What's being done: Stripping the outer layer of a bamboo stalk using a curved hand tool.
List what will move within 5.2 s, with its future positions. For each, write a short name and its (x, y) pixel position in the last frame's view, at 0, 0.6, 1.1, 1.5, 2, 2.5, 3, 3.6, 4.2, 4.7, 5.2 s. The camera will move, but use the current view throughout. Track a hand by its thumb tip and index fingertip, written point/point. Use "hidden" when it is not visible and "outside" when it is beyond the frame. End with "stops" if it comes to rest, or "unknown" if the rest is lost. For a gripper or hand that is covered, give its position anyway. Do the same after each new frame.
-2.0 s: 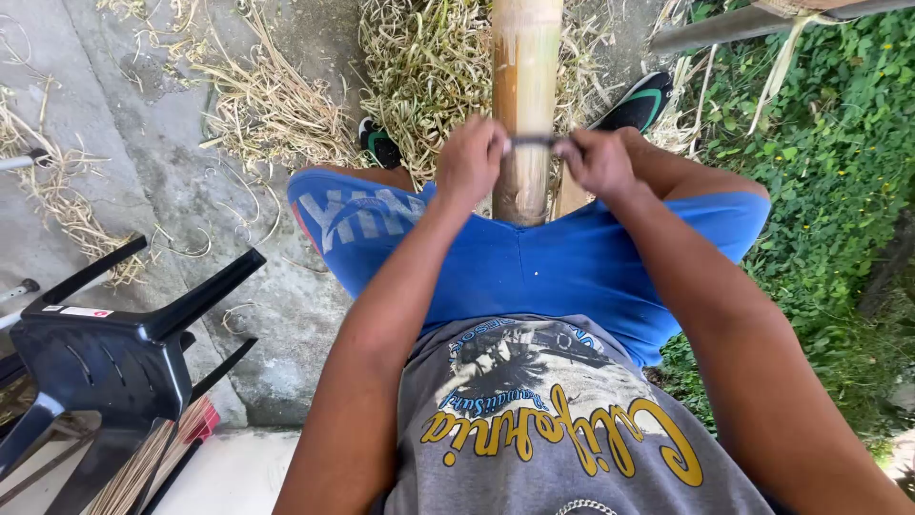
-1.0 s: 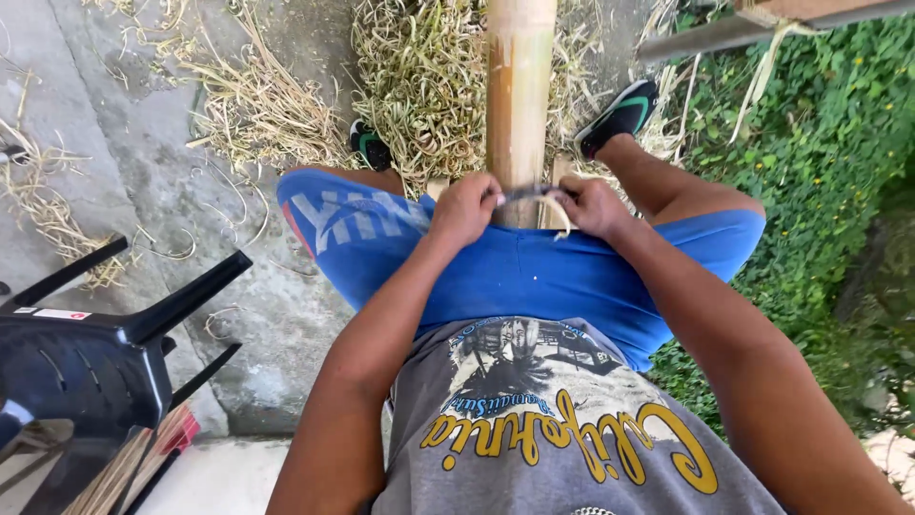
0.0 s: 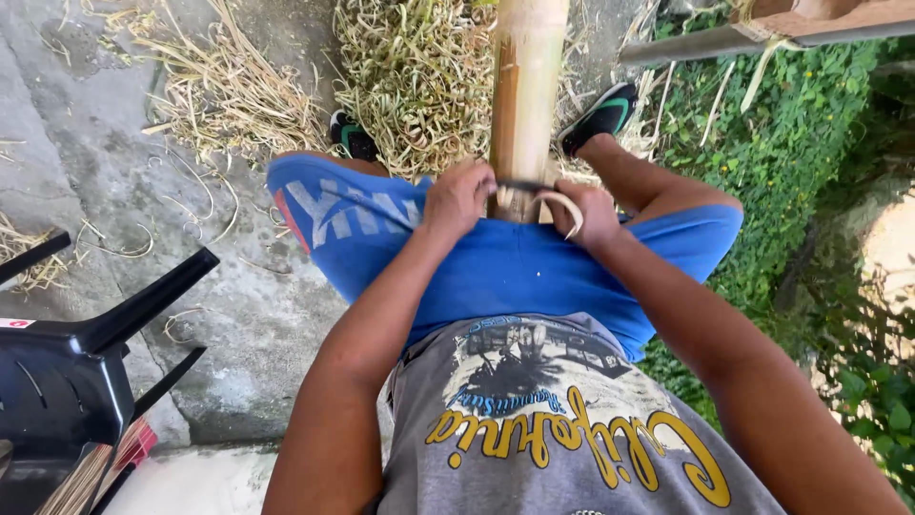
curved metal knife: (529, 187) (536, 21) (522, 174) (530, 121) (530, 48) (519, 172) (538, 48) (528, 214) (627, 115) (685, 93) (665, 20)
bamboo stalk: (525, 100) (525, 100) (525, 100) (525, 100) (525, 100) (525, 100) (525, 100) (525, 100) (530, 124) (528, 90) (533, 47)
left hand: (491, 188)/(488, 187) (499, 19)/(490, 19) (488, 172)/(481, 172) (494, 119)/(486, 123) (493, 47)/(485, 52) (478, 179)/(477, 179) (494, 45)/(486, 50) (492, 217)/(491, 210) (538, 201)/(509, 134) (560, 77)/(506, 61) (546, 135)/(514, 123)
right hand: (544, 205)/(557, 206) (548, 29)/(576, 44) (533, 182)/(556, 189) (547, 126)/(567, 135) (544, 63)/(567, 75) (537, 180)/(542, 178) (549, 56)/(573, 71) (544, 216)/(557, 219) (637, 150)/(612, 160) (693, 140)/(662, 154) (678, 52)/(646, 78)

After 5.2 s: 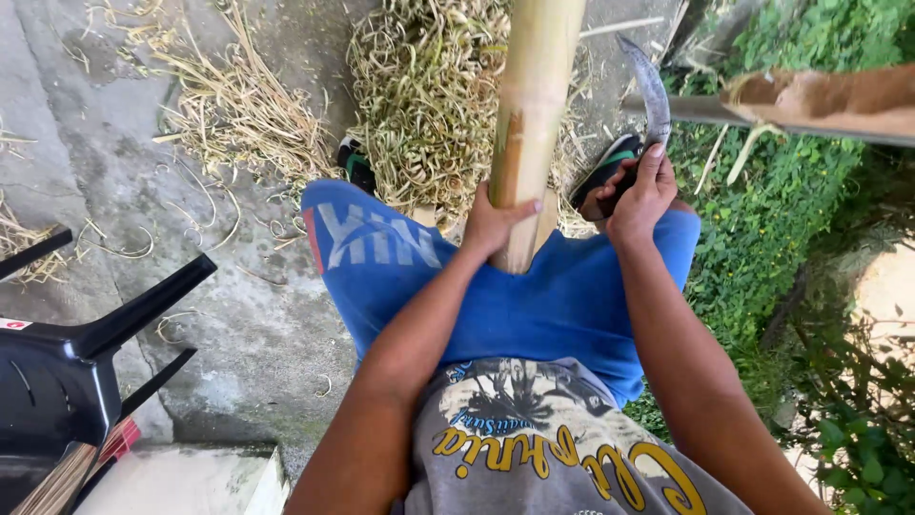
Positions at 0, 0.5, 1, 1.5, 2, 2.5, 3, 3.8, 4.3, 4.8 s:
curved metal knife: (656, 109) (545, 103) (539, 111) (536, 111) (525, 217) (527, 142) (531, 164) (540, 115) (527, 193) (518, 246)
bamboo stalk: (532, 117) (526, 138) (516, 171) stops
left hand: (539, 200)/(510, 180) (536, 214)/(486, 182) (511, 85)/(497, 94) (499, 101)/(489, 106) (484, 212)/(485, 214) (488, 131)/(490, 133) (486, 157)/(486, 159) (492, 99)/(492, 105) (485, 179)/(487, 187) (479, 249)/(484, 247)
right hand: (666, 141)/(636, 157) (589, 112)/(583, 135) (540, 118)/(557, 129) (543, 121)/(566, 135) (531, 225)/(553, 234) (545, 151)/(560, 164) (539, 172)/(559, 185) (550, 125)/(568, 140) (537, 202)/(550, 211) (533, 251)/(545, 251)

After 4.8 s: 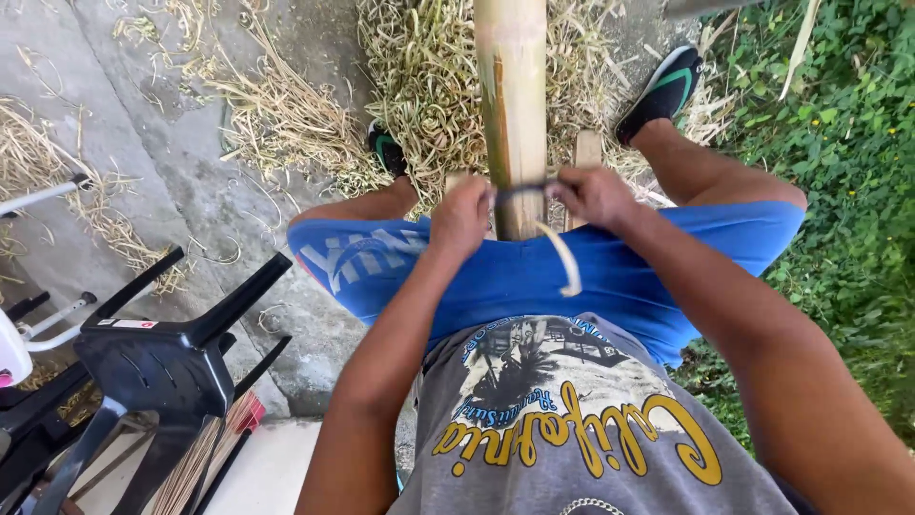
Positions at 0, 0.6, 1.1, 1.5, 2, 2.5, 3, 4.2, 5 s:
curved metal knife: (529, 187) (529, 116) (529, 238) (508, 36) (514, 155) (511, 106) (516, 72) (521, 99) (520, 153)
left hand: (485, 197)/(490, 194) (474, 114)/(478, 116) (493, 240)/(493, 237) (466, 42)/(460, 40) (472, 154)/(468, 161) (474, 103)/(469, 111) (477, 67)/(469, 72) (477, 97)/(477, 97) (479, 147)/(476, 159)
right hand: (548, 191)/(566, 189) (538, 123)/(563, 131) (551, 229)/(557, 223) (522, 43)/(551, 52) (523, 161)/(551, 166) (526, 112)/(552, 119) (526, 80)/(556, 93) (528, 108)/(558, 117) (531, 161)/(558, 167)

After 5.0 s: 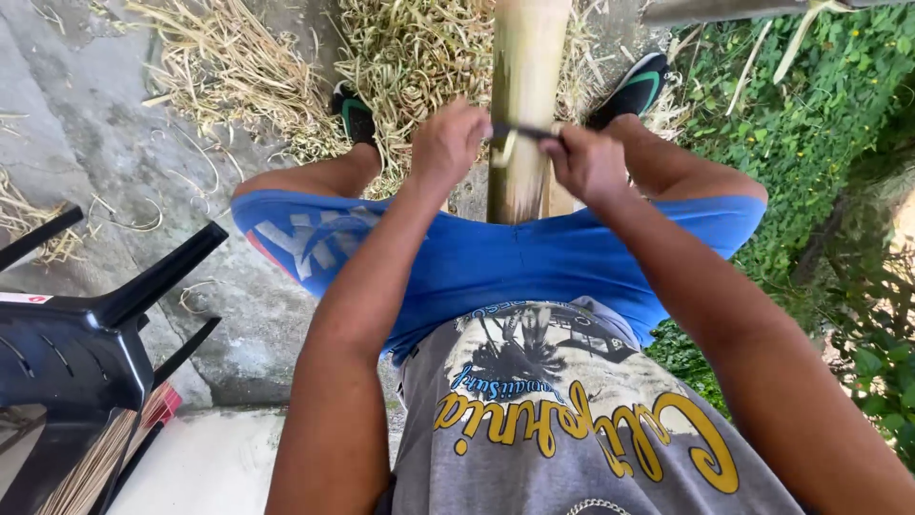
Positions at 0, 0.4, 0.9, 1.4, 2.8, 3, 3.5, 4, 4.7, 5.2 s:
curved metal knife: (529, 132) (522, 127) (533, 62) (514, 236) (530, 133) outside outside outside (522, 236) outside
bamboo stalk: (525, 103) (525, 103) (525, 103) (525, 103) (525, 103) (533, 47) (539, 52) (529, 88) stops
left hand: (487, 121)/(482, 133) (481, 126)/(478, 131) (493, 56)/(486, 61) (482, 248)/(484, 241) (472, 141)/(455, 124) (512, 130)/(476, 104) (567, 144)/(501, 135) outside (482, 222)/(478, 222) outside
right hand: (541, 142)/(565, 152) (544, 136)/(560, 140) (544, 75)/(573, 88) (527, 240)/(541, 235) (570, 146)/(573, 145) (631, 46)/(615, 75) outside/(609, 35) outside/(588, 12) (550, 225)/(559, 224) outside

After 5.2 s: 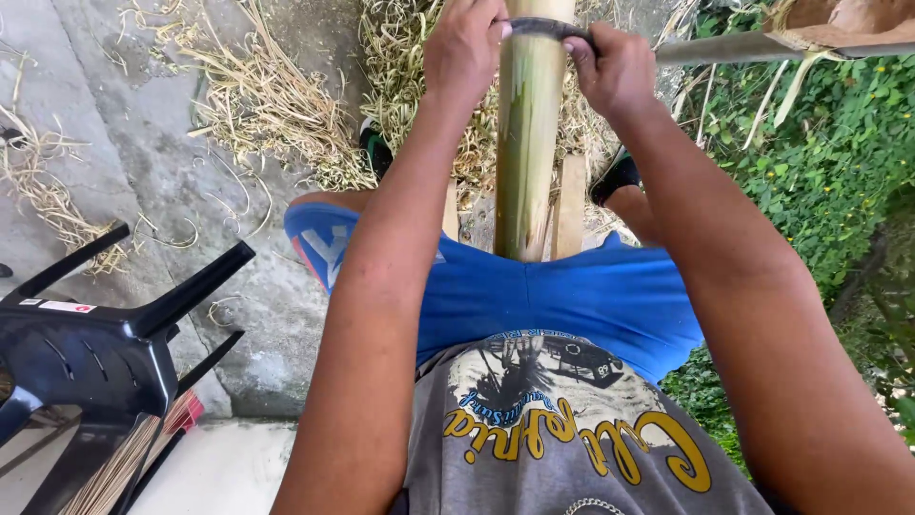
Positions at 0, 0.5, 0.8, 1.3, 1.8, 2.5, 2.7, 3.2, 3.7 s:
curved metal knife: (549, 29) (543, 176) (536, 234) (537, 42) (510, 262) (534, 70) (525, 172) (530, 84) (521, 151)
left hand: (500, 17)/(495, 24) (505, 174)/(497, 170) (497, 239)/(495, 237) (497, 42)/(486, 41) (476, 251)/(475, 250) (498, 64)/(490, 65) (486, 169)/(485, 169) (490, 86)/(485, 86) (485, 148)/(484, 150)
right hand: (568, 36)/(593, 55) (556, 189)/(576, 200) (555, 238)/(568, 241) (553, 51)/(581, 62) (530, 267)/(542, 265) (551, 81)/(579, 96) (539, 181)/(566, 191) (544, 90)/(572, 104) (532, 160)/(555, 169)

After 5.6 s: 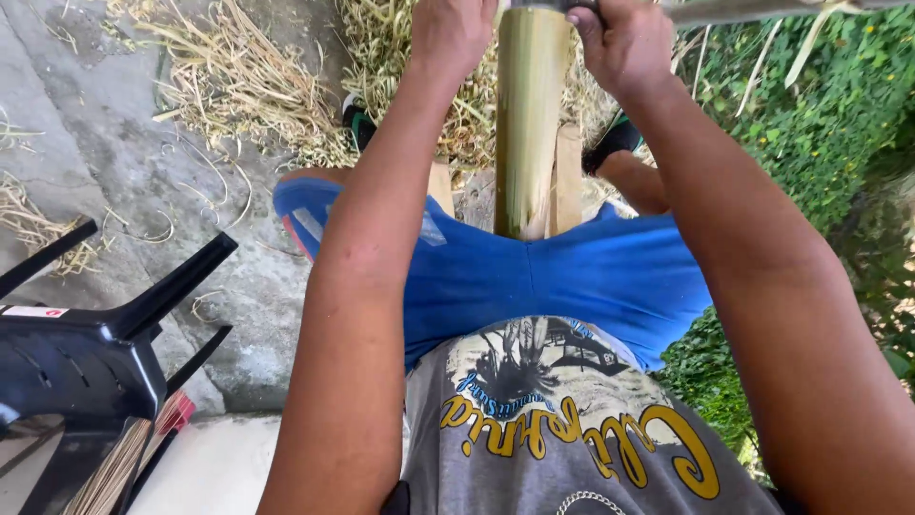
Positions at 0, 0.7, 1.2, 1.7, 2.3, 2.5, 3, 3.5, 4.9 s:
curved metal knife: (558, 3) (534, 239) (619, 129) (661, 136) outside (539, 85) outside (725, 12) outside
bamboo stalk: (530, 114) (530, 114) (530, 114) (530, 114) (530, 114) (530, 114) outside outside outside
thin bamboo shaving strip: hidden hidden hidden (600, 239) (535, 260) (255, 156) hidden hidden hidden
left hand: (491, 2)/(476, 8) (495, 239)/(492, 235) (496, 217)/(485, 195) (555, 220)/(549, 216) (534, 263)/(543, 276) (333, 216)/(280, 190) (572, 151)/(529, 114) outside unknown
right hand: (574, 14)/(582, 15) (551, 243)/(569, 243) (639, 167)/(627, 187) (681, 182)/(651, 203) outside (578, 94)/(584, 106) (799, 65)/(794, 69) (718, 71)/(703, 77) outside

